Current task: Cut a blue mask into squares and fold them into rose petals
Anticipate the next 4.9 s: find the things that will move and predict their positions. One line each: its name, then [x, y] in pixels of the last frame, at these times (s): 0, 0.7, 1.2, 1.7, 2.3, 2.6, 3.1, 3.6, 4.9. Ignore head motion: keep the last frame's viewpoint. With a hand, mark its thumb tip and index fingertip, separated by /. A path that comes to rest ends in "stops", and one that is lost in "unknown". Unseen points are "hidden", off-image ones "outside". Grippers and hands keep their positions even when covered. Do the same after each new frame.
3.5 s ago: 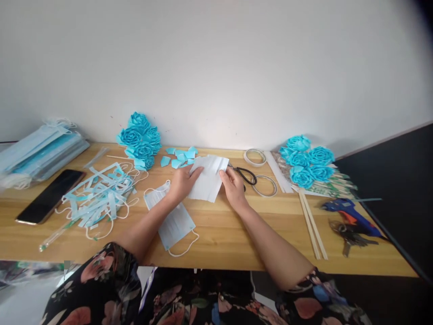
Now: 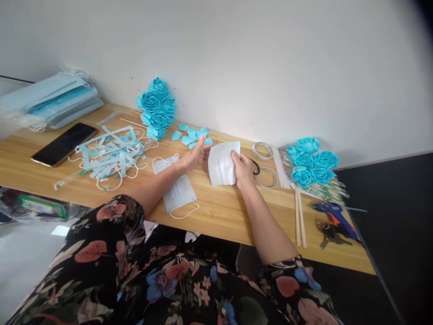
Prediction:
trimmed mask sheet without ear loops: [223, 163] [216, 157] [220, 160] [244, 151] [246, 151] [243, 154] [241, 155] [239, 156] [243, 156]
bunch of cut blue petals: [191, 136] [191, 136] [191, 136] [191, 136] [203, 141] [201, 141] [209, 148] [208, 148] [222, 159]
left hand: [211, 139]/[220, 151] [210, 142]/[205, 151] [212, 143]/[205, 152] [184, 127]/[189, 123] [195, 141]/[198, 130] [191, 132]/[190, 121] [204, 139]/[206, 133] [180, 180]/[179, 182] [218, 162]/[223, 157]
right hand: [232, 151]/[228, 157] [232, 151]/[229, 161] [237, 150]/[240, 165] [264, 146]/[255, 150] [263, 148]/[257, 148] [263, 147]/[256, 148] [261, 145]/[253, 148] [259, 147]/[252, 148] [262, 147]/[256, 148]

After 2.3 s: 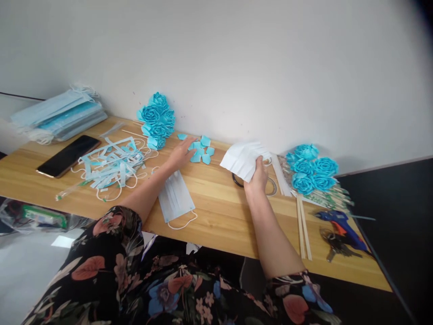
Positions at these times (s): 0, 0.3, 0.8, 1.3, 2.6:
whole face mask with ear loops: [175, 194] [175, 194] [175, 194] [170, 202] [168, 193]
bunch of cut blue petals: [201, 150] [200, 150] [207, 156] [206, 157] [220, 167]
left hand: [194, 150]/[196, 139] [190, 141]/[188, 131] [202, 148]/[204, 142] [178, 189]/[178, 191] [216, 170]/[221, 165]

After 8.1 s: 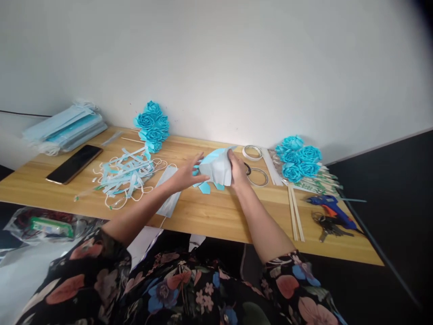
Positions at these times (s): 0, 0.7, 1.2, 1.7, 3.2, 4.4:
trimmed mask sheet without ear loops: [218, 167] [208, 164] [203, 158] [204, 158] [210, 161] [240, 151]
bunch of cut blue petals: [206, 181] [206, 181] [206, 181] [206, 181] [206, 181] [201, 168]
left hand: [208, 176]/[207, 155] [198, 150]/[193, 163] [191, 146]/[192, 158] [189, 145]/[192, 154] [201, 152]/[198, 162] [212, 176]/[217, 174]
right hand: [230, 148]/[226, 158] [224, 152]/[228, 166] [220, 155]/[217, 166] [215, 158]/[223, 169] [221, 155]/[221, 163] [249, 147]/[244, 150]

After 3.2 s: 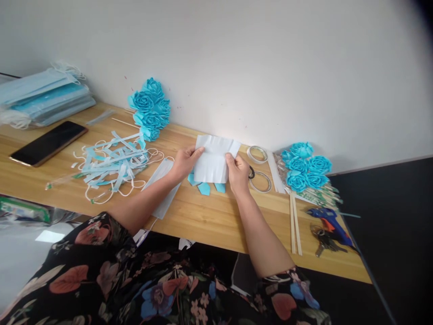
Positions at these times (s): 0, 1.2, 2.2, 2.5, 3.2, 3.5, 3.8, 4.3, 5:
trimmed mask sheet without ear loops: [214, 159] [248, 151] [203, 168] [163, 194] stops
whole face mask with ear loops: [162, 187] [162, 187] [147, 183] [150, 174] stops
bunch of cut blue petals: [206, 186] [202, 165] [188, 167] [188, 167] [196, 167] [197, 178] stops
single blue petal: hidden hidden [167, 156] [167, 156] [167, 156] [170, 155] [171, 155] [182, 141] [207, 159]
left hand: [205, 148]/[201, 158] [213, 175]/[218, 173] [150, 178]/[157, 172] [155, 191]/[165, 185] [161, 157]/[164, 158] [167, 157]/[169, 150] [173, 158]/[172, 150] [178, 141]/[177, 147] [208, 166]/[203, 167]
right hand: [228, 154]/[226, 162] [259, 149]/[252, 151] [209, 159]/[207, 165] [188, 179]/[185, 166] [203, 168]/[205, 154] [200, 160]/[201, 148] [190, 164]/[190, 155] [214, 157]/[209, 152] [212, 162]/[212, 149]

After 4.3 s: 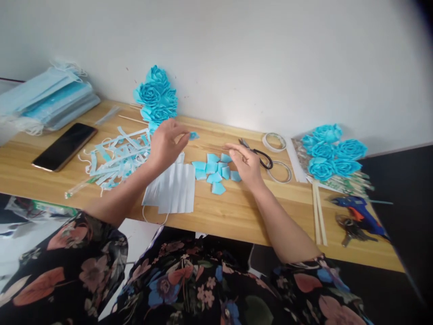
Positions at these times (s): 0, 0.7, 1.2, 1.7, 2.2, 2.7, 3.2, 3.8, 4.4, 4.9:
single blue petal: [194, 135] [222, 152] [218, 157] [219, 153] [218, 153] [217, 155] [220, 153] [215, 153] [220, 156] [218, 155]
left hand: [189, 135]/[188, 142] [224, 160]/[218, 161] [221, 156]/[215, 161] [221, 159]/[215, 161] [219, 158]/[213, 161] [219, 160]/[217, 162] [223, 158]/[216, 162] [218, 153]/[213, 157] [220, 158]/[219, 161] [221, 155]/[217, 160]
right hand: [230, 150]/[223, 145] [227, 155]/[226, 141] [225, 157]/[221, 149] [224, 157]/[223, 147] [226, 156]/[225, 160] [224, 159]/[222, 162] [223, 158]/[224, 149] [227, 157]/[227, 156] [223, 159]/[225, 165] [226, 158]/[225, 162]

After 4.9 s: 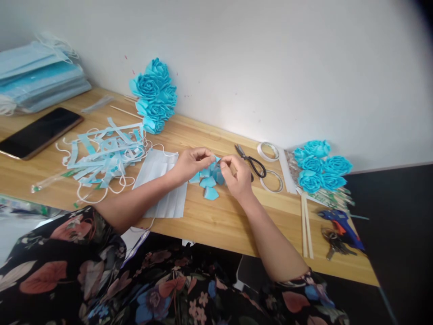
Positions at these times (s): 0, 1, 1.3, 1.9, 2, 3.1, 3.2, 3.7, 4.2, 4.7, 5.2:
left hand: [218, 159]/[213, 163] [216, 162]/[214, 164] [214, 162]/[213, 162] [210, 163]/[210, 165] [210, 163]/[210, 165] [208, 165]/[207, 167] [207, 165]/[208, 167] [211, 163]/[210, 166] stops

